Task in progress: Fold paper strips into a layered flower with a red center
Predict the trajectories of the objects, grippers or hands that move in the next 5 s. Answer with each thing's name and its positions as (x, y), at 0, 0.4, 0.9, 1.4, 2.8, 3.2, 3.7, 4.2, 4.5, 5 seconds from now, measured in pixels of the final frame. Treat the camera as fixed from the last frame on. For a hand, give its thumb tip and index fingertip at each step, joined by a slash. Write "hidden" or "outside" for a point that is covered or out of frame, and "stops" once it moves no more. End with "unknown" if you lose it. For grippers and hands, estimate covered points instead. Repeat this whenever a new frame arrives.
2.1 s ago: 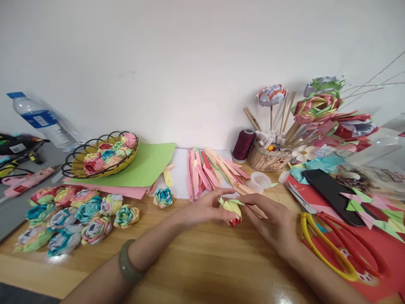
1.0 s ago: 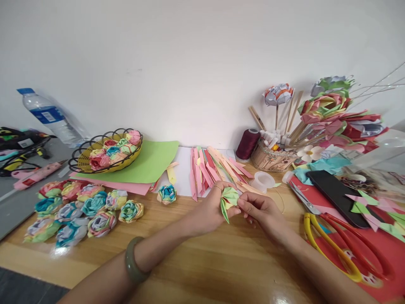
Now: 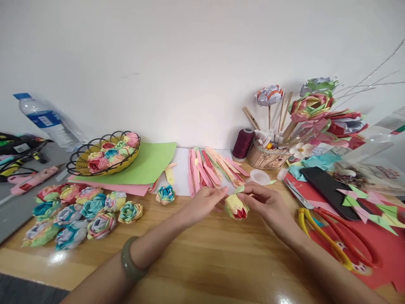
yellow-green paper flower with red center: (236, 207) (238, 216) (235, 222) (236, 222) (227, 194) (226, 195) (226, 196) (222, 194) (230, 204) (227, 202)
left hand: (231, 189)/(235, 205) (234, 202)/(232, 203) (235, 206)/(231, 204) (234, 206)/(231, 203) (231, 203)/(231, 186) (234, 205)/(228, 185) (241, 210)/(229, 187) (215, 176)/(234, 186) (214, 178)/(241, 192) (205, 172)/(239, 188)
right hand: (238, 195)/(240, 203) (235, 198)/(239, 208) (232, 203)/(237, 207) (233, 205)/(238, 207) (240, 192)/(237, 200) (235, 197)/(239, 209) (233, 197)/(239, 210) (228, 213)/(231, 179) (230, 213)/(227, 183) (226, 224)/(229, 178)

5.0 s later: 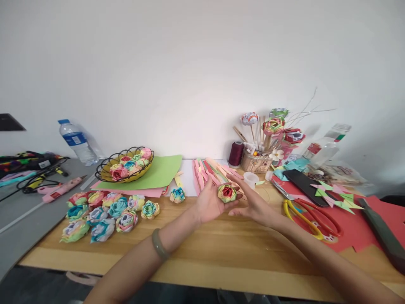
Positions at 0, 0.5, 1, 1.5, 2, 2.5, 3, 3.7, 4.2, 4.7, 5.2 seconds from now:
yellow-green paper flower with red center: (228, 193) (245, 202) (239, 174) (236, 175) (236, 182) (237, 184) (238, 180) (241, 186) (241, 189) (242, 187) (238, 182)
left hand: (210, 173)/(236, 182) (235, 187)/(246, 195) (236, 174)/(237, 167) (240, 182)/(238, 166) (239, 191)/(239, 175) (241, 192)/(241, 177) (239, 183)/(238, 172) (235, 177)/(245, 177) (234, 176)/(246, 179) (246, 190)/(244, 177) (239, 181)/(240, 172)
right hand: (229, 210)/(228, 175) (252, 215)/(238, 182) (249, 176)/(250, 173) (243, 178)/(240, 174) (245, 183)/(241, 178) (249, 184)/(244, 184) (247, 180)/(244, 180) (239, 192)/(237, 176) (241, 196)/(239, 182) (241, 195)/(242, 180) (247, 184)/(245, 180)

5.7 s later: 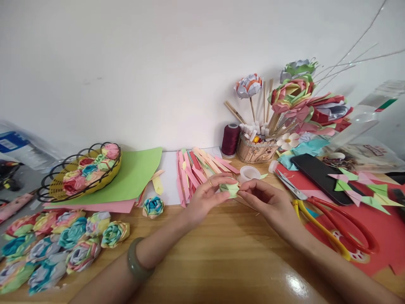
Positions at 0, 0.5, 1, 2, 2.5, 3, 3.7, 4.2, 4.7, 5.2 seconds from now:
left hand: (231, 195)/(236, 183) (232, 196)/(235, 184) (235, 202)/(238, 186) (235, 201)/(242, 191) (232, 199)/(239, 191) (232, 198)/(239, 191) (235, 201)/(239, 196) (233, 198)/(235, 194) stops
right hand: (240, 192)/(240, 193) (239, 194)/(240, 194) (235, 195)/(241, 200) (236, 203)/(238, 206) (240, 203)/(238, 203) (237, 202)/(237, 203) (237, 192)/(236, 197) (237, 192)/(234, 195) (239, 191)/(237, 200) (238, 192)/(236, 200)

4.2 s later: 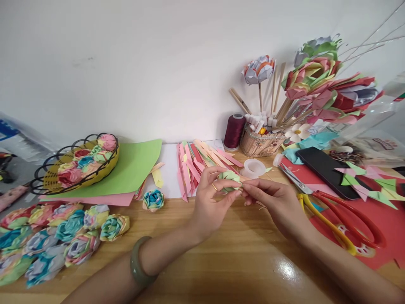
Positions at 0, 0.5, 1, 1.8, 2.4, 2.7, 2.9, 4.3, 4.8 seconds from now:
yellow-green paper flower with red center: (229, 181) (231, 182) (231, 182) (233, 185) (235, 186) (235, 186) (234, 185) (235, 188) (234, 201)
left hand: (238, 192)/(241, 187) (240, 193)/(241, 188) (238, 192)/(240, 187) (240, 193)/(244, 193) (237, 191)/(244, 190) (240, 193)/(246, 193) (236, 190)/(239, 189) (233, 184)/(237, 180) (230, 176)/(241, 194)
right hand: (243, 185)/(239, 189) (245, 185)/(242, 194) (244, 186)/(241, 194) (243, 196)/(244, 198) (242, 199)/(242, 196) (241, 202)/(243, 199) (244, 195)/(239, 194) (251, 179)/(248, 193) (244, 191)/(230, 181)

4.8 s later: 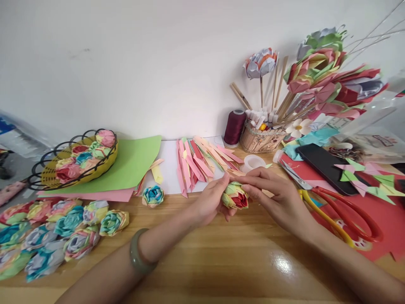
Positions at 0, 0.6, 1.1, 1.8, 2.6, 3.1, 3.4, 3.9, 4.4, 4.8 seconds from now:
yellow-green paper flower with red center: (235, 197) (236, 206) (237, 208) (239, 180) (244, 180) (242, 180) (242, 181) (240, 180) (237, 178) (241, 181)
left hand: (231, 172)/(241, 190) (236, 177)/(253, 199) (239, 181)/(251, 201) (235, 182)/(239, 166) (242, 197)/(246, 170) (241, 198)/(256, 178) (242, 197)/(255, 180) (240, 196)/(256, 183) (237, 193)/(253, 178) (241, 197)/(250, 174)
right hand: (245, 187)/(231, 177) (246, 186)/(250, 196) (244, 194)/(253, 202) (261, 177)/(260, 183) (257, 180)/(260, 188) (251, 184)/(250, 188) (254, 184)/(252, 187) (253, 185)/(249, 188) (250, 181)/(249, 185) (252, 178)/(253, 191)

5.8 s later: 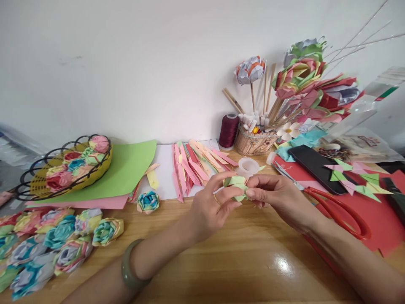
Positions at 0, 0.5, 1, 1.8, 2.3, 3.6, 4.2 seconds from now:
left hand: (237, 203)/(245, 193) (235, 202)/(245, 194) (235, 202)/(247, 193) (237, 202)/(245, 191) (237, 202)/(245, 192) (237, 195)/(233, 178) (236, 192)/(228, 178)
right hand: (244, 193)/(246, 195) (245, 194)/(248, 197) (248, 188)/(248, 197) (245, 193)/(246, 196) (241, 199)/(247, 197) (235, 201)/(242, 201) (238, 194)/(237, 198)

